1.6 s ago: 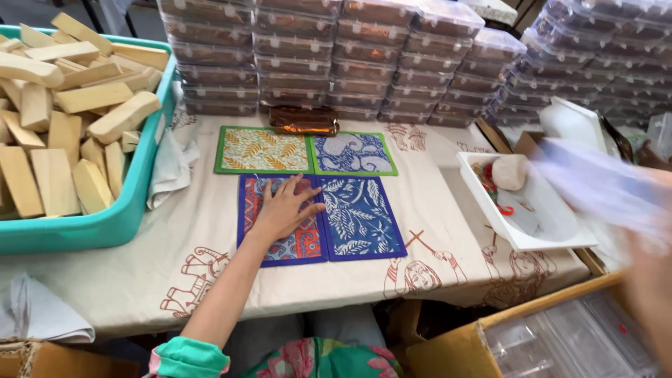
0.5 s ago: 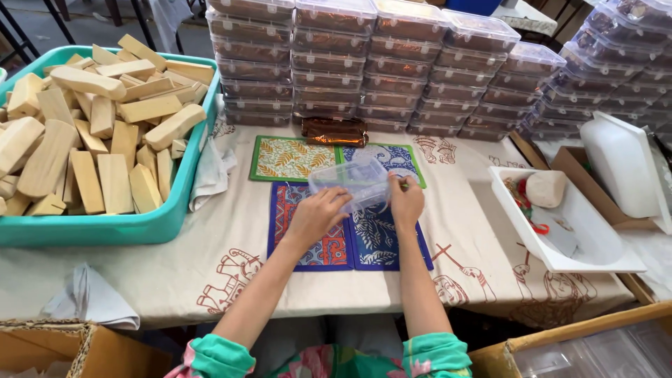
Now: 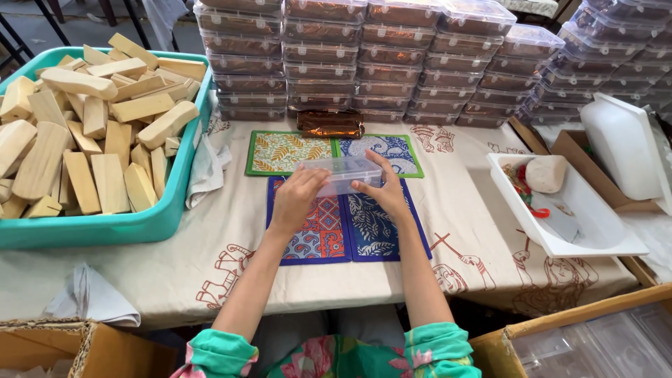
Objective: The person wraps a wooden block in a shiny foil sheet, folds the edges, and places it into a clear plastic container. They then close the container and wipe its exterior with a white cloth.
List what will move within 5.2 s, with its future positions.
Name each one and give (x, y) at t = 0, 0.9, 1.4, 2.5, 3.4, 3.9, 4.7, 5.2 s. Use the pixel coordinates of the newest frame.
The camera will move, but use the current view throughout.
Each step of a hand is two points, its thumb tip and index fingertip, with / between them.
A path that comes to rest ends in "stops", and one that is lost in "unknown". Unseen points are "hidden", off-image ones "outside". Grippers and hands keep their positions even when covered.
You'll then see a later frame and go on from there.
clear plastic hinged container: (340, 176) (349, 182) (341, 187) (334, 184) (343, 170) (346, 166) (347, 168) (343, 157)
copper foil packet: (331, 128) (331, 128) (331, 128) (331, 128) (331, 128) (331, 128) (333, 126) (281, 106)
left hand: (328, 185)/(330, 173) (335, 201)/(332, 183) (328, 175)/(318, 167) (315, 178)/(299, 157) (286, 151)/(278, 133) (318, 133)/(320, 118) (329, 139)/(328, 121) (286, 112)/(274, 109)
right hand: (352, 184)/(366, 151) (387, 166)/(381, 152) (358, 203)/(376, 150) (354, 210)/(370, 162) (372, 156)/(370, 137) (381, 156)/(381, 132) (380, 156)/(382, 135) (377, 146)/(377, 125)

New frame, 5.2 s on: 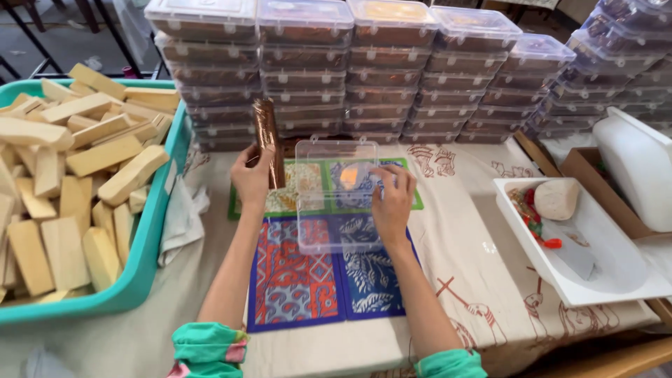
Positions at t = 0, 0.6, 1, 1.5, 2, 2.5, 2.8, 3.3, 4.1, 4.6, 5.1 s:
clear plastic hinged container: (339, 205) (332, 266) stops
copper foil packet: (269, 144) (329, 191) (319, 191) (320, 200) (347, 199) (344, 206) (343, 206) (344, 208) (344, 212) stops
left hand: (274, 151)/(262, 146) (322, 202)/(306, 188) (321, 205)/(311, 191) (326, 211)/(309, 190) (277, 196)/(272, 195) (308, 212)/(300, 208) (300, 211)/(295, 210) (306, 215)/(299, 211) (304, 217)/(300, 214) (308, 220)/(301, 218) (310, 222)/(303, 219)
right hand: (377, 189)/(376, 168) (337, 212)/(339, 192) (337, 205)/(338, 201) (343, 202)/(343, 201) (365, 200)/(366, 196) (362, 202)/(363, 198) (361, 203)/(363, 198) (361, 205)/(363, 200) stops

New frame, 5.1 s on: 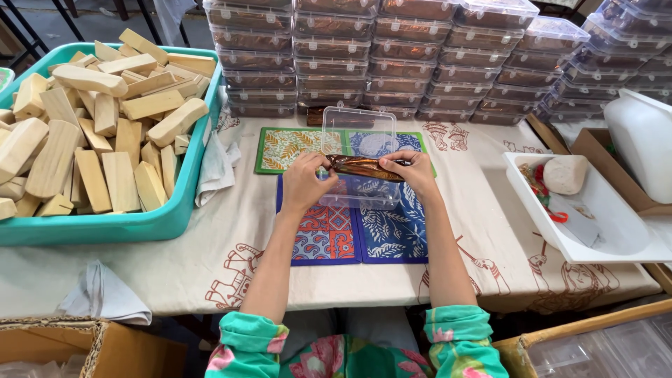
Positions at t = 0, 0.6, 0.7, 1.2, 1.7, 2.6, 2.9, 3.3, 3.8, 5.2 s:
clear plastic hinged container: (359, 186) (359, 186) (359, 186) (359, 186) (359, 186) (362, 178) (359, 179) (354, 179) (347, 175) (344, 152)
copper foil packet: (363, 168) (363, 170) (363, 171) (359, 181) (363, 185) (359, 191) (355, 191) (355, 194) (349, 192) (355, 178)
left hand: (332, 171)/(326, 168) (342, 167)/(327, 146) (349, 177)/(335, 155) (332, 170)/(328, 164) (353, 180)/(354, 173) (349, 184)/(342, 184) (349, 186)/(342, 185) (348, 188)/(342, 187) (346, 184)/(340, 184) (345, 174)/(340, 173)
right hand: (381, 162)/(383, 160) (381, 164)/(383, 161) (380, 166)/(382, 163) (374, 174)/(376, 170) (372, 179)/(374, 173) (369, 187)/(366, 182) (360, 197)/(361, 186) (362, 209)/(362, 189) (359, 190)/(358, 182) (386, 139)/(388, 126)

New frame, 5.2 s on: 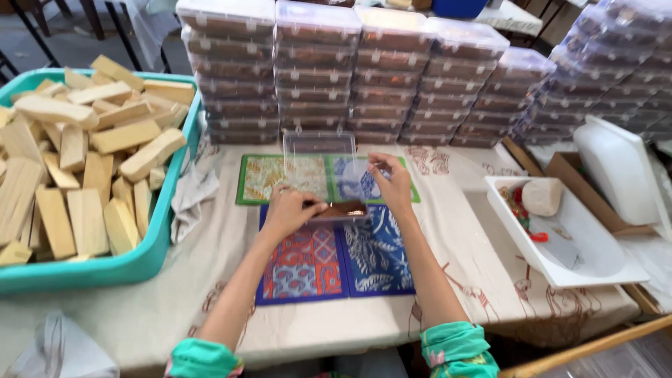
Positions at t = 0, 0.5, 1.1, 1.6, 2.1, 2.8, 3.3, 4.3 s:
copper foil packet: (318, 143) (318, 143) (321, 145) (322, 143) (324, 143) (341, 138) (380, 135) (328, 191)
right hand: (366, 170)/(367, 157) (355, 154)/(355, 133) (339, 155)/(346, 135) (339, 156)/(345, 142) (338, 155)/(342, 141) (356, 154)/(360, 139) (392, 157)/(405, 140) (349, 205)/(349, 184)

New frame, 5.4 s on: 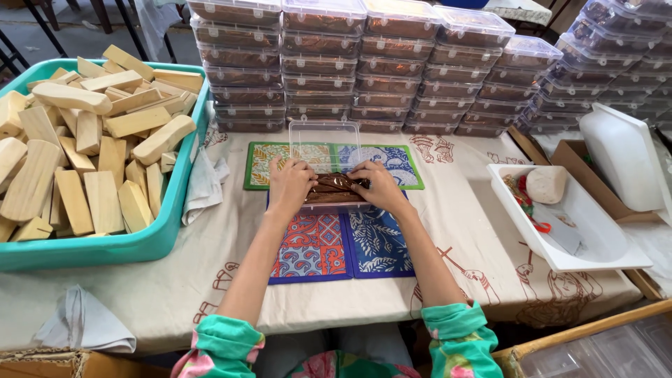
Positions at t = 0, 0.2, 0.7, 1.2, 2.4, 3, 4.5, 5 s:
white wiping cloth: (205, 184) (205, 184) (205, 184) (205, 184) (205, 184) (205, 184) (204, 173) (346, 196)
left hand: (317, 183)/(314, 179) (317, 179)/(311, 178) (314, 179)/(310, 168) (272, 150)/(286, 154) (325, 216)/(312, 168) (324, 212)/(313, 167) (239, 176)/(234, 167) (374, 173)/(382, 168)
right hand: (353, 187)/(349, 176) (354, 179)/(353, 173) (362, 173)/(370, 147) (383, 151)/(368, 157) (349, 203)/(345, 169) (350, 215)/(344, 169) (360, 177)/(360, 159) (392, 155)/(379, 146)

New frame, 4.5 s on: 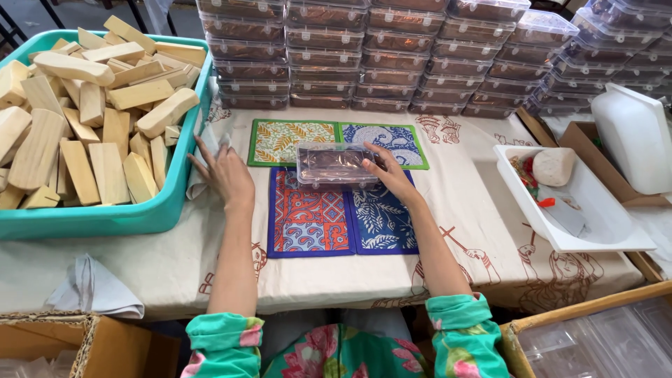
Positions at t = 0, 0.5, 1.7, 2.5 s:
clear plastic hinged container: (337, 166) (323, 160) (334, 166) (323, 166)
white wiping cloth: (207, 155) (352, 180) (349, 166) (358, 162)
left hand: (242, 159)/(236, 150) (379, 157)/(387, 152) (327, 171)/(324, 151) (308, 150)/(299, 142)
right hand: (365, 162)/(365, 144) (398, 140)/(385, 130) (302, 188)/(308, 163) (330, 160)/(337, 139)

